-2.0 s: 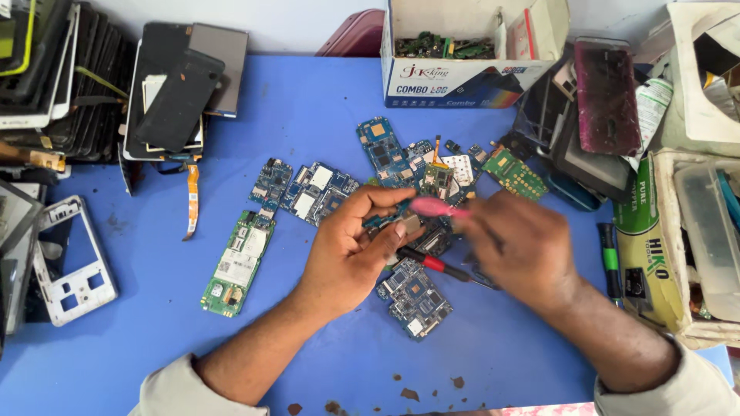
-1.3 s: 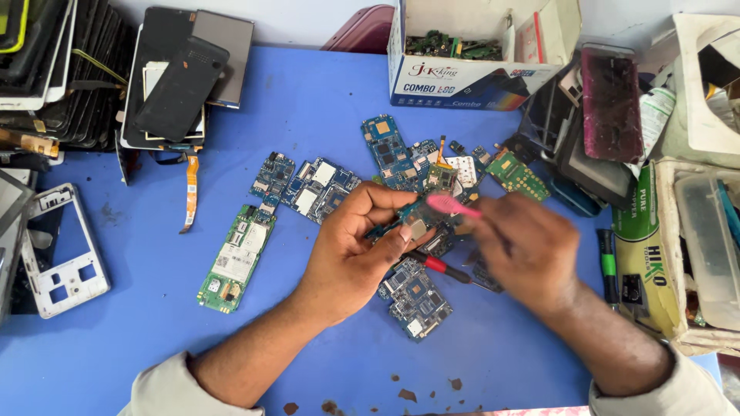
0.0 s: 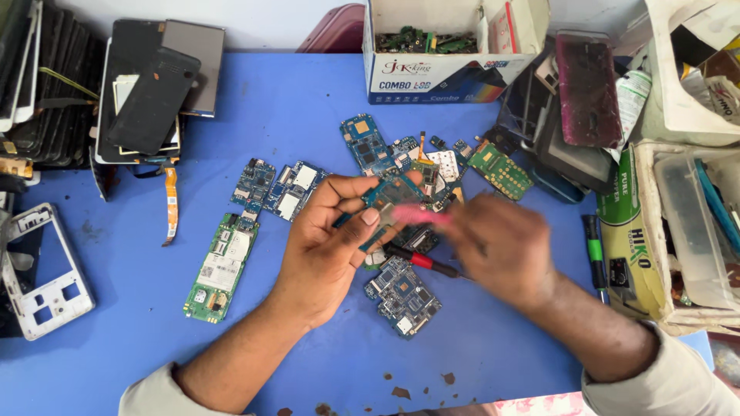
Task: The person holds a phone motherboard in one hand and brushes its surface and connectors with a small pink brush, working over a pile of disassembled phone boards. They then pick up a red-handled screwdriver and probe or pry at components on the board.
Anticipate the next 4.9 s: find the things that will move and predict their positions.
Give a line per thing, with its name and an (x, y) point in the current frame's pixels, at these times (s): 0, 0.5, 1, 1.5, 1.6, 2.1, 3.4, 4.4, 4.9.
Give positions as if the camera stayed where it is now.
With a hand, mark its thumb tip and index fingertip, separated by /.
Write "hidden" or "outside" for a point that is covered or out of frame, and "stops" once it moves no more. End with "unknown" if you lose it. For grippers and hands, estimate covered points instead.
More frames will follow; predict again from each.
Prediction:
teal phone motherboard with metal shield: (385, 206) (393, 203) (395, 206) (399, 206) (379, 203) (356, 194) (367, 200) (396, 211) (404, 213)
pink toothbrush: (445, 220) (429, 233) (440, 217) (416, 248) (451, 200) (461, 185) (443, 193) stops
small metal blade: hidden hidden hidden hidden hidden (461, 248) (452, 252) (428, 235) (423, 238)
left hand: (370, 216)/(373, 192) (361, 205)/(389, 176) (362, 208)/(398, 174) (368, 203)/(395, 173) (352, 194)/(378, 168) (336, 182)/(351, 161) (354, 195)/(360, 173) (379, 215)/(393, 188) (389, 226)/(399, 203)
right hand: (444, 223)/(447, 217) (434, 234)/(440, 220) (432, 230)/(444, 220) (431, 246)/(436, 237) (459, 211)/(465, 203) (464, 196)/(475, 187) (462, 261)/(462, 246) (440, 240)/(443, 235) (439, 239)/(444, 230)

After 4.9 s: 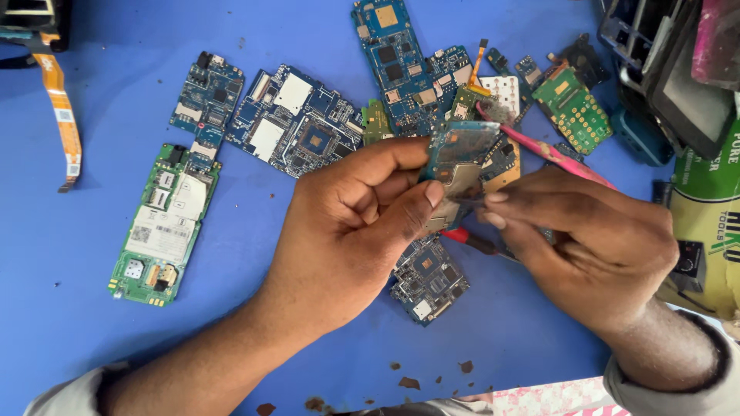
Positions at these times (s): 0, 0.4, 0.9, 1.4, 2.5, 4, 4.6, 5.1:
teal phone motherboard with metal shield: (458, 169) (458, 171) (460, 171) (460, 174) (463, 180) (460, 196) stops
small metal blade: (468, 201) (468, 214) (463, 219) (463, 221) (463, 222) (453, 231) (457, 225) (458, 222)
left hand: (434, 186)/(450, 151) (437, 200)/(434, 188) (441, 200)/(437, 189) (441, 205)/(437, 192) (445, 210)/(440, 197) stops
right hand: (498, 208)/(511, 199) (488, 217)/(496, 208) (494, 219)/(492, 203) (496, 217)/(497, 205) (495, 212)/(495, 203) (479, 221)/(474, 215) (489, 216)/(483, 209) (484, 217)/(478, 208)

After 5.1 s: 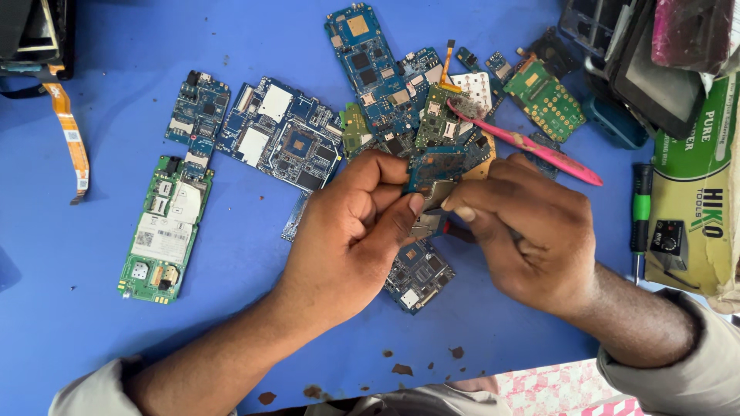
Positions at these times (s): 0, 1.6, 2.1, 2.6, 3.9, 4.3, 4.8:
teal phone motherboard with metal shield: (436, 185) hidden hidden (400, 106) (335, 122) (344, 138) (380, 146)
pink toothbrush: (527, 143) hidden hidden hidden (502, 128) (475, 176) (493, 164)

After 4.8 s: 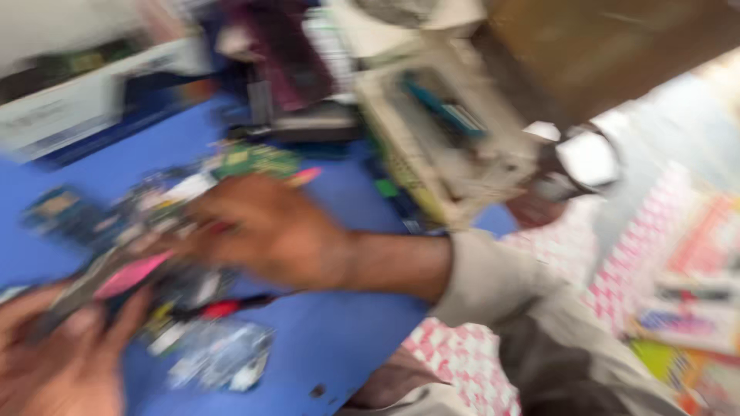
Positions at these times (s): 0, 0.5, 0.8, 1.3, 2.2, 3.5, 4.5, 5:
teal phone motherboard with metal shield: (87, 289) (121, 273) (133, 273) (134, 276) (136, 273) (136, 267) (141, 254) hidden
pink toothbrush: (185, 245) (202, 218) (190, 233) (198, 220) (215, 204) (197, 232) (198, 237) (307, 184)
left hand: (93, 291)/(64, 270) (111, 307)/(86, 297) (130, 309)/(96, 308) (137, 307)/(106, 302) (130, 306)/(103, 300) (145, 314)/(111, 300) (101, 302)/(103, 302) (213, 230)/(205, 224)
right hand: (210, 254)/(177, 251) (194, 228)/(176, 230) (190, 233)/(196, 234) (203, 223)/(200, 225) (224, 201)/(207, 199) (215, 226)/(196, 229) (216, 228)/(202, 233) (213, 245)/(205, 240)

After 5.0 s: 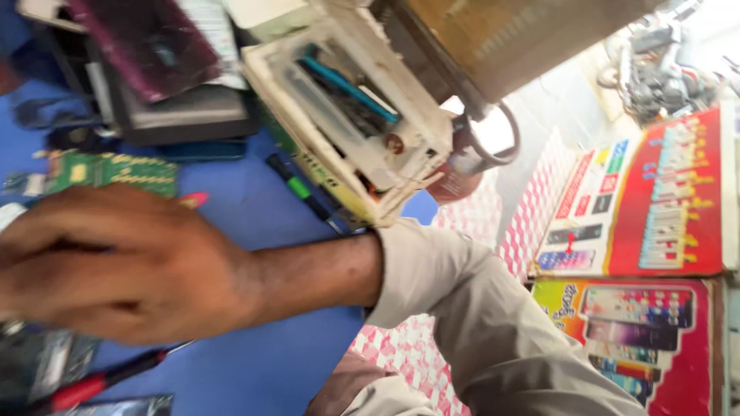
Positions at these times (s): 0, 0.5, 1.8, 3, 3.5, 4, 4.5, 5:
pink toothbrush: (191, 201) (62, 294) (62, 293) (24, 290) (10, 347) (14, 330) (40, 351) (30, 360)
right hand: (48, 311)/(24, 313) (56, 351)/(46, 350) (65, 337)/(20, 341) (45, 287)/(19, 298) (34, 332)/outside (26, 329)/outside (32, 373)/outside (4, 388)/outside

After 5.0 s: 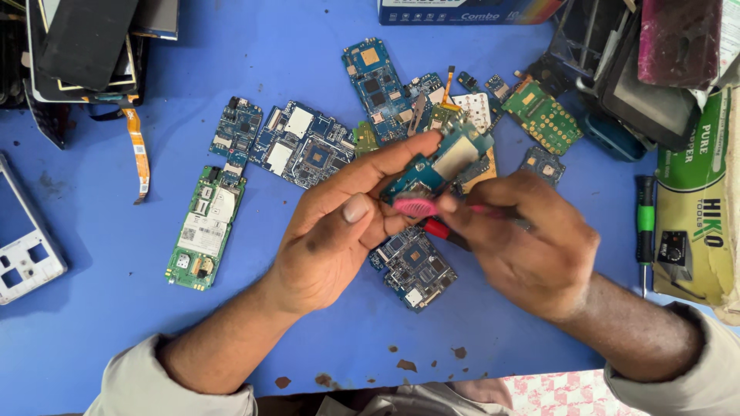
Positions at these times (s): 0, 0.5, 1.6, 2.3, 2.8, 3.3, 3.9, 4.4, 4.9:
teal phone motherboard with metal shield: (442, 165) (454, 172) (458, 171) (450, 168) (451, 160) (437, 152) (436, 149) (431, 148) (430, 146)
pink toothbrush: (472, 209) (498, 176) (496, 193) (486, 190) (472, 207) (489, 178) (481, 204) (495, 177) (465, 201)
left hand: (361, 200)/(422, 146) (399, 197)/(432, 147) (399, 195)/(430, 152) (354, 186)/(428, 146) (350, 177)/(425, 150) (383, 192)/(413, 141) (387, 185)/(411, 139) (386, 181)/(411, 132) (385, 176)/(406, 131)
right hand: (440, 211)/(450, 206) (488, 173)/(501, 176) (471, 200)/(480, 198) (461, 194)/(462, 188) (446, 214)/(446, 208) (479, 174)/(488, 180) (457, 202)/(460, 200) (482, 179)/(493, 179) (460, 203)/(483, 209)

